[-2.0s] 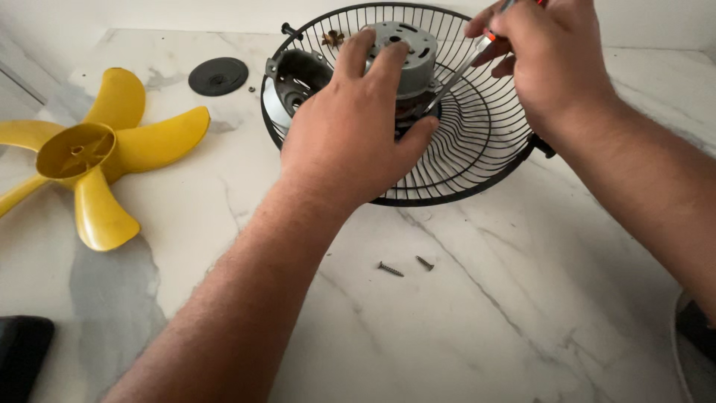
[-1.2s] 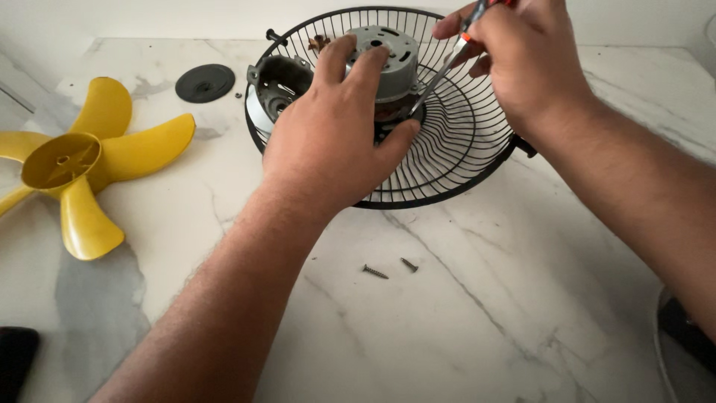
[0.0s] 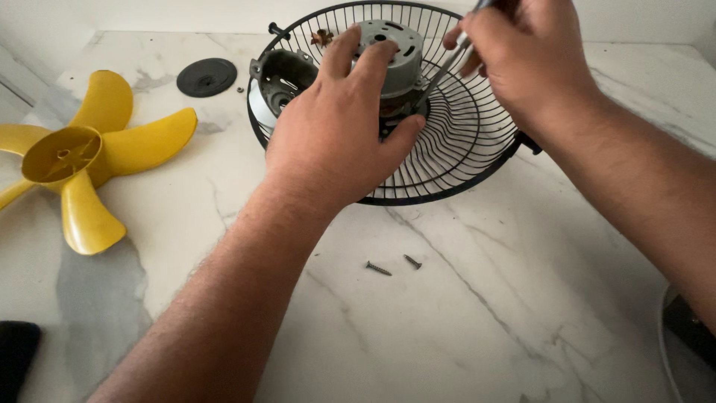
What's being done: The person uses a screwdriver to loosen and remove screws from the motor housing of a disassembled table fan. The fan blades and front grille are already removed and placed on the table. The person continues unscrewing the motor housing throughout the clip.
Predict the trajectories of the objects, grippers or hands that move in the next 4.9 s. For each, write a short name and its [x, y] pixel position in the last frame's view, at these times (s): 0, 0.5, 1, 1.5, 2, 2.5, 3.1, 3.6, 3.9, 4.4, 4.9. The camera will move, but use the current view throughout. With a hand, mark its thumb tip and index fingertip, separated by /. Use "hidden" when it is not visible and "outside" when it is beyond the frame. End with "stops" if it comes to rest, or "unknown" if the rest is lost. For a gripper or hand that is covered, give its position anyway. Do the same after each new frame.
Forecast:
red and black screwdriver: [463, 40] [462, 48] [466, 43] [466, 45] [463, 45] [461, 55] [479, 32] [483, 38] [480, 40] [479, 43] [471, 44]
black wire fan grille with motor: [387, 102] [388, 101] [387, 103] [387, 102] [385, 101] [386, 102] [399, 103] stops
left hand: [414, 126]/[380, 41] [415, 125]/[378, 41] [414, 125]/[378, 45] [413, 125]/[378, 43] [412, 124]/[378, 43] [415, 124]/[380, 43] [417, 131]/[390, 45] [415, 136]/[393, 57] stops
right hand: [464, 11]/[462, 16] [462, 6]/[467, 21] [467, 11]/[456, 15] [473, 13]/[458, 16] [475, 17]/[457, 18] [467, 14]/[469, 36] [481, 18]/outside [478, 32]/outside [477, 28]/outside [475, 28]/[497, 0] [469, 20]/outside

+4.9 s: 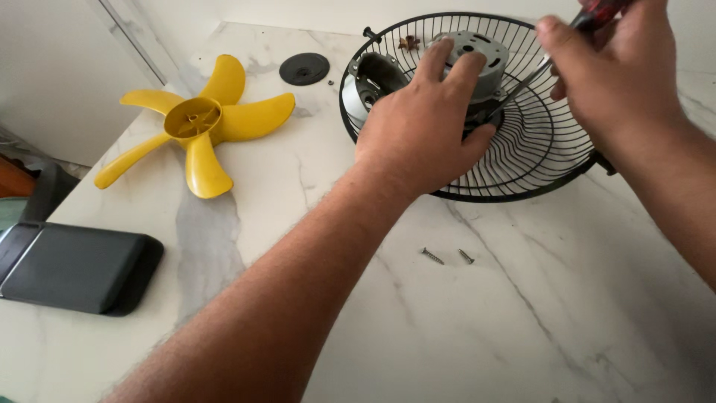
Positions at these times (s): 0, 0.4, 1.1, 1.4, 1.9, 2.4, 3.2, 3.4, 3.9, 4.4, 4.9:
red and black screwdriver: [554, 54] [576, 42] [546, 56] [543, 55] [555, 55] [569, 52] [566, 63] [571, 62] [570, 62] [575, 68] [579, 91]
black wire fan grille with motor: [472, 105] [472, 105] [458, 101] stops
left hand: [484, 133]/[472, 56] [483, 131]/[470, 57] [480, 124]/[462, 46] [479, 126]/[460, 48] [480, 127]/[460, 47] [479, 128]/[460, 50] [479, 125]/[456, 49] [480, 124]/[459, 46] [480, 124]/[458, 49] stops
right hand: [556, 30]/[588, 11] [558, 35]/[589, 13] [561, 27]/[539, 33] [550, 17]/[541, 37] [584, 7]/[563, 19] outside/[614, 6] [613, 10]/[601, 29] [633, 10]/[611, 33] [664, 7]/[623, 33] [670, 17]/[619, 29] [631, 15]/[608, 37]

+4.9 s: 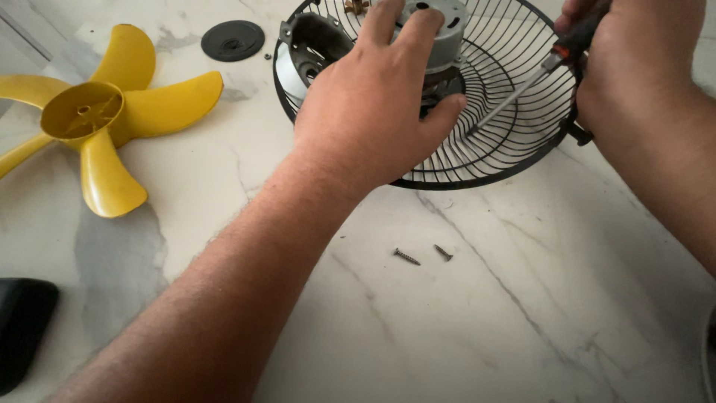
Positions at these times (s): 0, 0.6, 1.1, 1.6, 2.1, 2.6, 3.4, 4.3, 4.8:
red and black screwdriver: [556, 58] [519, 34] [514, 39] [528, 33] [544, 27] [542, 27] [539, 28] [550, 26] [570, 15]
left hand: [453, 103]/[426, 14] [451, 103]/[424, 11] [453, 102]/[426, 8] [452, 103]/outside [447, 101]/[423, 1] [451, 104]/[428, 1] [451, 103]/[427, 2] [456, 104]/[429, 15] [456, 107]/[430, 13]

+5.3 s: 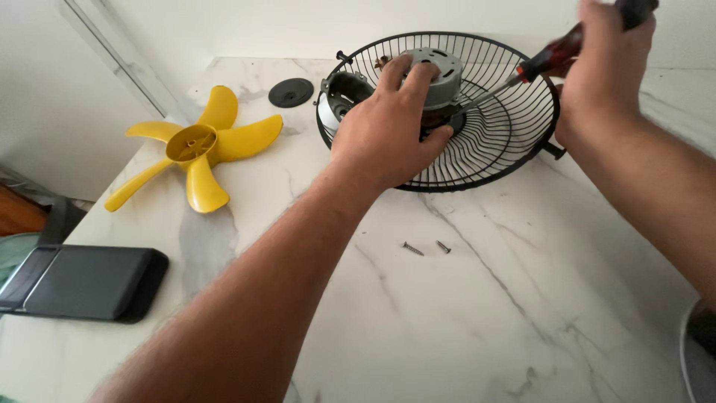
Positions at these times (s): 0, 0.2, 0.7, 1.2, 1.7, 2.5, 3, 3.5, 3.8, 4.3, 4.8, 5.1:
red and black screwdriver: [546, 59] [544, 62] [541, 69] [545, 53] [599, 76] [597, 122] [597, 119] [600, 117] [586, 116] [593, 113] [578, 113] [581, 115]
black wire fan grille with motor: [436, 110] [436, 116] [434, 120] [449, 107] [541, 124] [581, 297] [555, 282] hidden hidden hidden hidden hidden
left hand: [444, 134]/[427, 70] [442, 136]/[427, 70] [442, 137]/[424, 68] [445, 136]/[427, 65] [469, 145]/[447, 56] [460, 192]/[437, 99] [447, 174]/[436, 100] [440, 148]/[402, 139] [449, 246]/[409, 198] [417, 202]/[361, 155] [407, 212]/[377, 165] [406, 212]/[379, 164]
right hand: [591, 11]/[598, 7] [613, 16]/[593, 36] [598, 30]/[594, 29] [581, 6]/[600, 13] [668, 28]/[670, 37] [655, 103]/[663, 79] [671, 79]/[671, 88] [673, 106]/[687, 83] [646, 114]/[667, 89] [637, 121]/[671, 90] [622, 118]/[645, 101] [634, 112]/[648, 100]

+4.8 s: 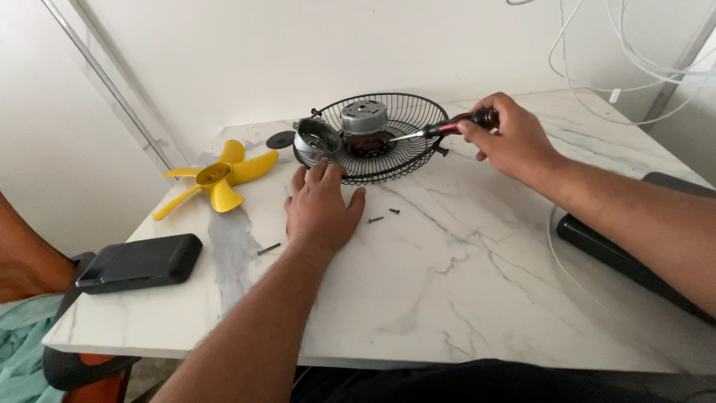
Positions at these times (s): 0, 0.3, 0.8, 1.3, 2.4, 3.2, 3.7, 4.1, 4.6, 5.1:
red and black screwdriver: [443, 128] [446, 128] [441, 127] [446, 120] [446, 111] stops
black wire fan grille with motor: [371, 138] [371, 138] [371, 138] [371, 138] [396, 130] [390, 130] [386, 127] stops
left hand: [361, 195]/[341, 171] [361, 195]/[342, 170] [359, 193]/[340, 169] [380, 189]/[358, 172] [386, 152]/[373, 144] [389, 147]/[372, 150] [390, 146]/[370, 146] [401, 166]/[371, 142] [387, 184]/[370, 147] [389, 180]/[369, 139]
right hand: [461, 126]/[474, 118] [465, 121]/[476, 117] [462, 123]/[475, 112] [462, 104]/[477, 103] [466, 101]/[475, 79] [470, 101]/[474, 81] [463, 100]/[469, 80] [467, 101]/[472, 83] [463, 106]/[469, 85] [462, 103]/[470, 84]

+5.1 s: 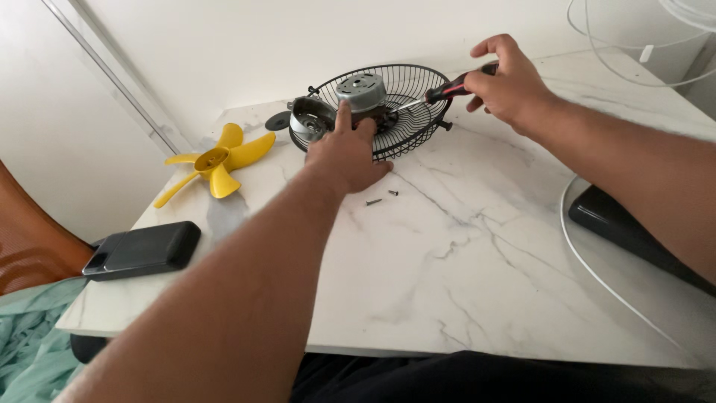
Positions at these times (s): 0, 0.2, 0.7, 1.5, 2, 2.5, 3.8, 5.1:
left hand: [389, 168]/[367, 125] [387, 169]/[369, 152] stops
right hand: [468, 77]/[477, 54] [468, 59]/[477, 64] [469, 67]/[479, 67] [467, 77]/[471, 58] [463, 81]/[472, 62] [454, 93]/[460, 68] [452, 102]/[456, 72] [460, 54]/[475, 59]

